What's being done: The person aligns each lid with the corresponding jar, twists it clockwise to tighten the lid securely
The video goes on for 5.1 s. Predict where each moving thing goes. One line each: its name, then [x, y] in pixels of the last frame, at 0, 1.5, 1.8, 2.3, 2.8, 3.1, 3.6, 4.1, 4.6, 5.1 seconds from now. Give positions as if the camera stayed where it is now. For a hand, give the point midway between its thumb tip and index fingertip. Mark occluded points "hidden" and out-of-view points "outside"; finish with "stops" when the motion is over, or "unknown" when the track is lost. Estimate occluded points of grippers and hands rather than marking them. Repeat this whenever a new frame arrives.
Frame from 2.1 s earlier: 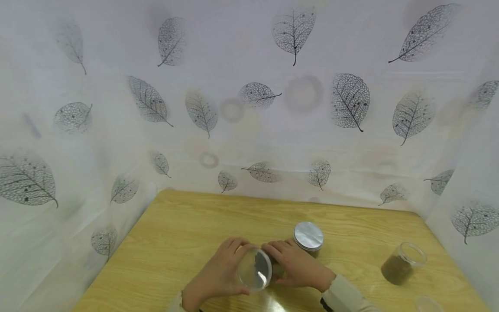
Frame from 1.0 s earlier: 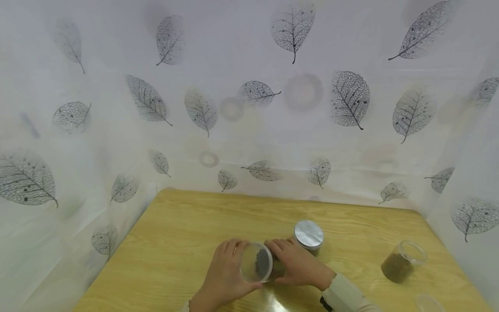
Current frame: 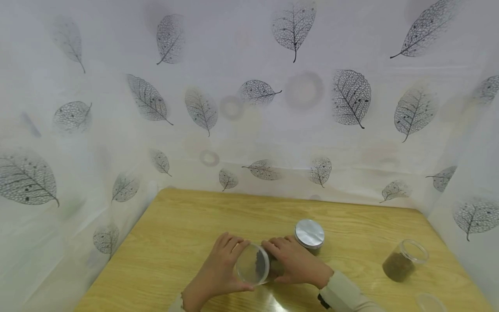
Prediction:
large clear jar of dark contents: [267, 264] [268, 266] [263, 264] [245, 238] [229, 226] [223, 227] [218, 225] stops
large translucent lid: [253, 264] [258, 264] [258, 258] [241, 221] [226, 210] [220, 212] [215, 212] stops
left hand: [252, 268] [254, 267] [253, 263] [234, 231] [220, 221] [215, 222] [209, 224] [209, 223] [255, 230] [298, 240]
right hand: [268, 264] [270, 264] [269, 261] [252, 229] [237, 216] [231, 217] [226, 216] [240, 224] [274, 259] [310, 268]

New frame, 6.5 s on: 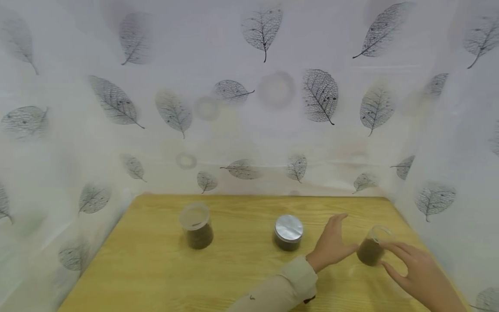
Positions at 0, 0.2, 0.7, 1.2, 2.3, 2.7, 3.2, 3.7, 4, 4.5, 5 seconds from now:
small clear jar of brown contents: [374, 247] [374, 247] [374, 247] [378, 242] [375, 245] [374, 245] [374, 245] [372, 246] [371, 248] [364, 253] [344, 258]
small translucent lid: [398, 283] [398, 283] [398, 283] [398, 283] [392, 279] [393, 279] [398, 273] [399, 266] [396, 260] [391, 254] [381, 249]
left hand: [353, 230] [358, 231] [368, 233] [378, 240] [378, 245] [379, 247] [379, 249] [379, 251] [378, 252] [371, 256] [350, 261]
right hand: [377, 255] [386, 260] [388, 268] [387, 276] [387, 283] [390, 281] [395, 270] [397, 263] [394, 258] [387, 252] [377, 246]

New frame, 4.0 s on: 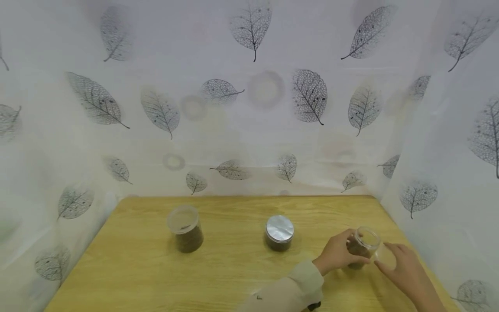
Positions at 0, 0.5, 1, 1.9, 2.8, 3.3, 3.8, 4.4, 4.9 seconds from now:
small clear jar of brown contents: [362, 248] [355, 252] [335, 258] [307, 268] [285, 280] [283, 282] stops
small translucent lid: [384, 257] [380, 252] [371, 247] [347, 251] [310, 273] [303, 277] [297, 279] stops
left hand: [367, 250] [361, 254] [340, 260] [310, 273] [288, 286] stops
right hand: [382, 255] [375, 250] [366, 244] [343, 250] [306, 271] [297, 277] [293, 279] stops

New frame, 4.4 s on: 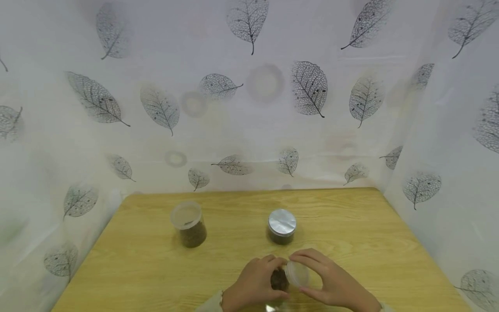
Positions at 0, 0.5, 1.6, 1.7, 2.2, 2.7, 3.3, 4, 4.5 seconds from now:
small clear jar of brown contents: [285, 276] [284, 276] [284, 275] [284, 275] [284, 276] [284, 277] [282, 276] [278, 268] [278, 269]
small translucent lid: [297, 274] [297, 272] [297, 272] [297, 272] [296, 273] [296, 273] [295, 273] [290, 265] [290, 267]
left hand: [289, 282] [288, 281] [288, 281] [288, 281] [287, 282] [286, 282] [284, 282] [279, 271] [279, 272]

